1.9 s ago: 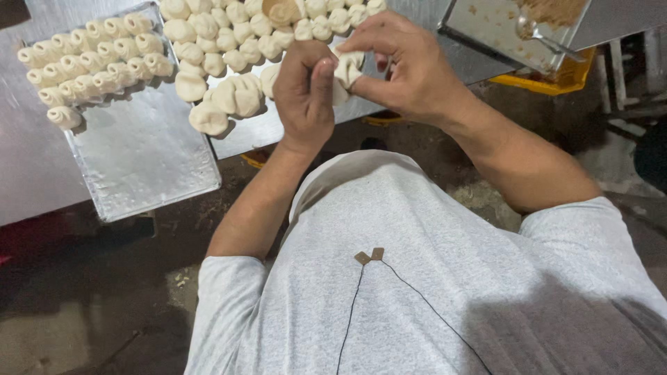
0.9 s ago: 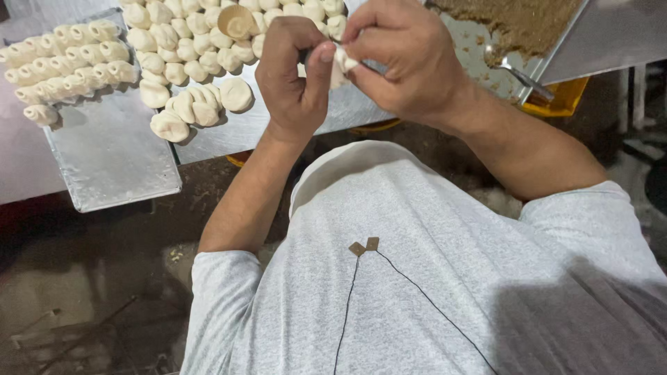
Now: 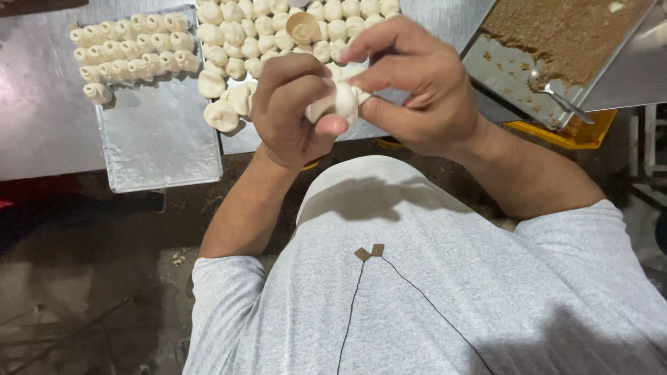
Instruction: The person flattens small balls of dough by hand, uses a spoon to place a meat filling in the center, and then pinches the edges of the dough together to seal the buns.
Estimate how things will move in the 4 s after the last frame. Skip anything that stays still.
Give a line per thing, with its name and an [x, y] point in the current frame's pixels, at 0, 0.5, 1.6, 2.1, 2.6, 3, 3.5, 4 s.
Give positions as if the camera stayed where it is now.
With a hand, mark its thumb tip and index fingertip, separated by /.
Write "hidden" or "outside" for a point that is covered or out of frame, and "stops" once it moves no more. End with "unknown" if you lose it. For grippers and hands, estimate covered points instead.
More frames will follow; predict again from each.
pleated dough bun: [338, 102] [328, 111] [317, 114] [334, 108] [319, 120] [336, 122] [437, 185] [391, 95]
left hand: [354, 127]/[325, 81] [334, 145]/[311, 93] [341, 105]/[319, 92] [351, 136]/[318, 92] [339, 143]/[301, 107] [312, 95]/[332, 100] [328, 32]/[326, 17] [339, 55]/[368, 51]
right hand: [358, 104]/[352, 93] [350, 113]/[349, 103] [350, 106]/[347, 97] [348, 105]/[348, 83] [334, 122]/[326, 96] [354, 120]/[346, 102] [445, 185]/[447, 177] [416, 103]/[416, 88]

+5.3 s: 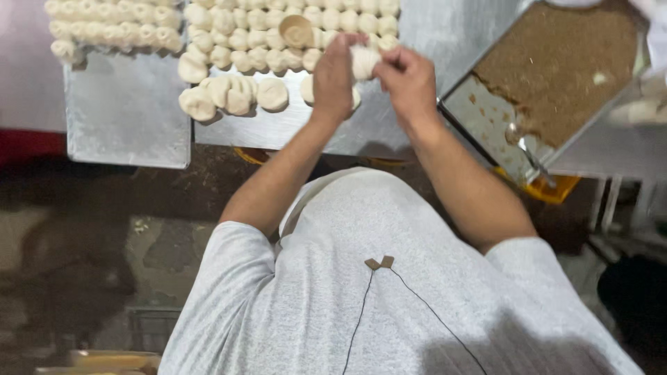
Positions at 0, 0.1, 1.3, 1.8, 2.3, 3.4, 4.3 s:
pleated dough bun: [364, 63] [345, 86] [188, 138] [40, 44] [47, 12] [29, 3] [29, 3]
dough disc shaped into a bun: [317, 96] [317, 96] [317, 96] [317, 96] [317, 96] [245, 93] [426, 178]
white paper cup liner: [352, 65] [341, 71] [228, 139] [83, 58] [79, 29] hidden hidden
left hand: [337, 50]/[359, 53] [329, 61]/[348, 65] [243, 140]/[230, 119] [99, 55]/[70, 42] [93, 28]/[68, 17] [229, 97]/[251, 81] [389, 161]/[407, 149]
right hand: [374, 66]/[375, 67] [359, 88]/[359, 75] [240, 132]/[212, 106] [288, 154]/[298, 133] [285, 174]/[300, 156] [278, 109]/[287, 96] [404, 168]/[420, 155]

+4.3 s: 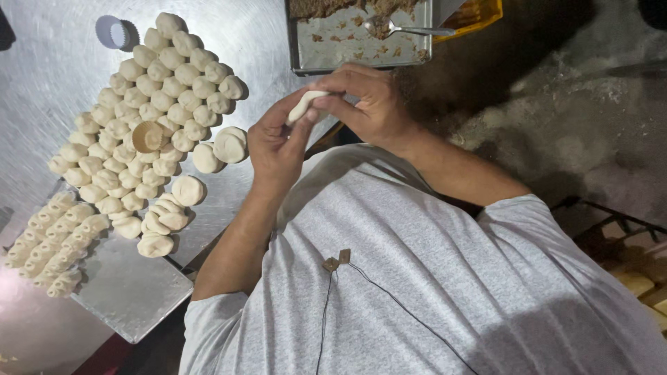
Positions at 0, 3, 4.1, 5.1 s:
dough disc shaped into a bun: [306, 106] [251, 134] [302, 66] [302, 119]
metal spoon: [404, 29] [387, 5] [349, 55] outside
left hand: [312, 115]/[310, 93] [241, 132]/[245, 124] [308, 66]/[301, 53] [299, 123]/[295, 97]
right hand: [324, 106]/[319, 84] [390, 6]/outside [390, 52]/[381, 49] [325, 123]/[312, 103]

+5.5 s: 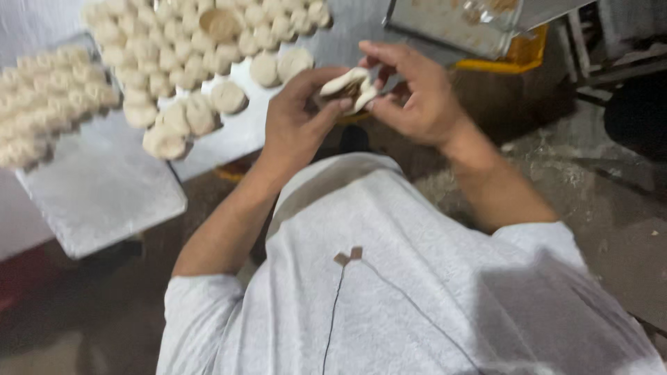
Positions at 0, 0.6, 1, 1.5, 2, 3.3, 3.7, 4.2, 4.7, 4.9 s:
dough disc shaped into a bun: [350, 89] [357, 97] [375, 73] [406, 48] [397, 45] [350, 85] [345, 102] [337, 96] [362, 81] [367, 85]
left hand: [346, 102]/[344, 75] [352, 106]/[332, 59] [366, 87]/[354, 32] [391, 61]/outside [382, 60]/[366, 1] [339, 90]/[323, 51] [339, 94]/[327, 57] [307, 93]/[320, 81] [347, 72]/[346, 65] [360, 72]/[347, 66]
right hand: [375, 100]/[368, 62] [385, 101]/[374, 81] [402, 80]/[395, 59] [423, 59]/[421, 32] [420, 50]/[417, 33] [367, 91]/[360, 71] [358, 100]/[353, 82] [354, 94]/[345, 70] [375, 82]/[367, 65] [382, 83]/[379, 69]

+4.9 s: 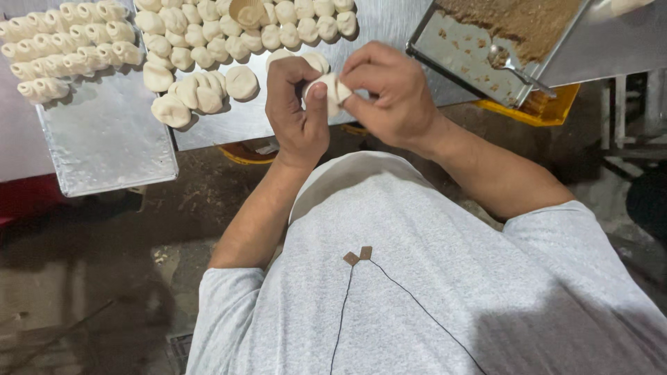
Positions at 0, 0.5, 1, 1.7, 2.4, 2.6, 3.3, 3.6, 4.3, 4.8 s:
dough disc shaped into a bun: [329, 95] [331, 101] [296, 120] [280, 127] [287, 134] [278, 127] [311, 118] [309, 123] [248, 129] [317, 129]
left hand: [321, 82]/[313, 75] [321, 74]/[312, 81] [308, 114]/[289, 97] [272, 153]/[264, 108] [299, 159]/[276, 110] [291, 129]/[278, 103] [326, 169]/[285, 101] [330, 151]/[281, 113] [248, 173]/[225, 114] [305, 92]/[324, 103]
right hand: [345, 96]/[343, 82] [339, 100]/[338, 84] [311, 116]/[307, 100] [306, 128]/[294, 108] [311, 132]/[303, 126] [311, 121]/[300, 109] [329, 116]/[325, 105] [325, 125]/[324, 107] [276, 123]/[262, 107] [330, 128]/[323, 109]

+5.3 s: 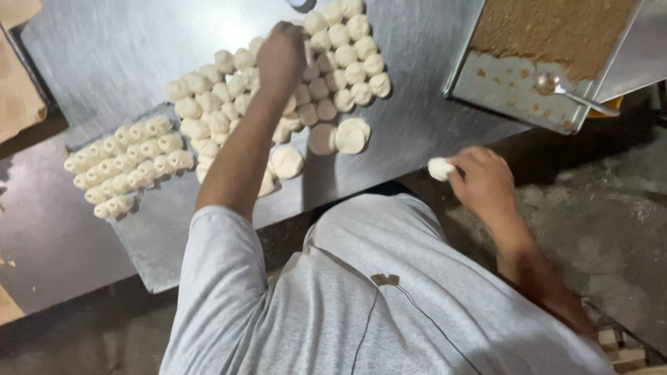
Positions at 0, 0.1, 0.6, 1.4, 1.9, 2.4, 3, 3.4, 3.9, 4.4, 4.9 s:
dough disc shaped into a bun: [441, 169] [455, 177] [475, 177] [402, 114] [355, 142] [268, 197] [156, 209] [140, 189] stops
white paper cup liner: [300, 3] [297, 3] [298, 5] [392, 117] [357, 143] [306, 190] [188, 200] [169, 180] hidden hidden hidden
left hand: [302, 38]/[301, 32] [293, 26]/[294, 19] [294, 1]/[286, 3] [369, 152]/[364, 140] [337, 129]/[355, 124] [281, 162]/[302, 162] [196, 192]/[179, 191] [176, 172]/[159, 178] [168, 177]/[146, 183] [255, 198]/[243, 192] [285, 188]/[278, 181]
right hand: [448, 170]/[449, 160] [460, 179]/[462, 168] [481, 187]/[483, 176] [412, 119]/[411, 111] [374, 134]/[369, 126] [298, 182]/[284, 175] [268, 197]/[247, 184] [334, 201]/[329, 183] [378, 176]/[381, 157] [363, 132]/[358, 118] [339, 151]/[336, 147]

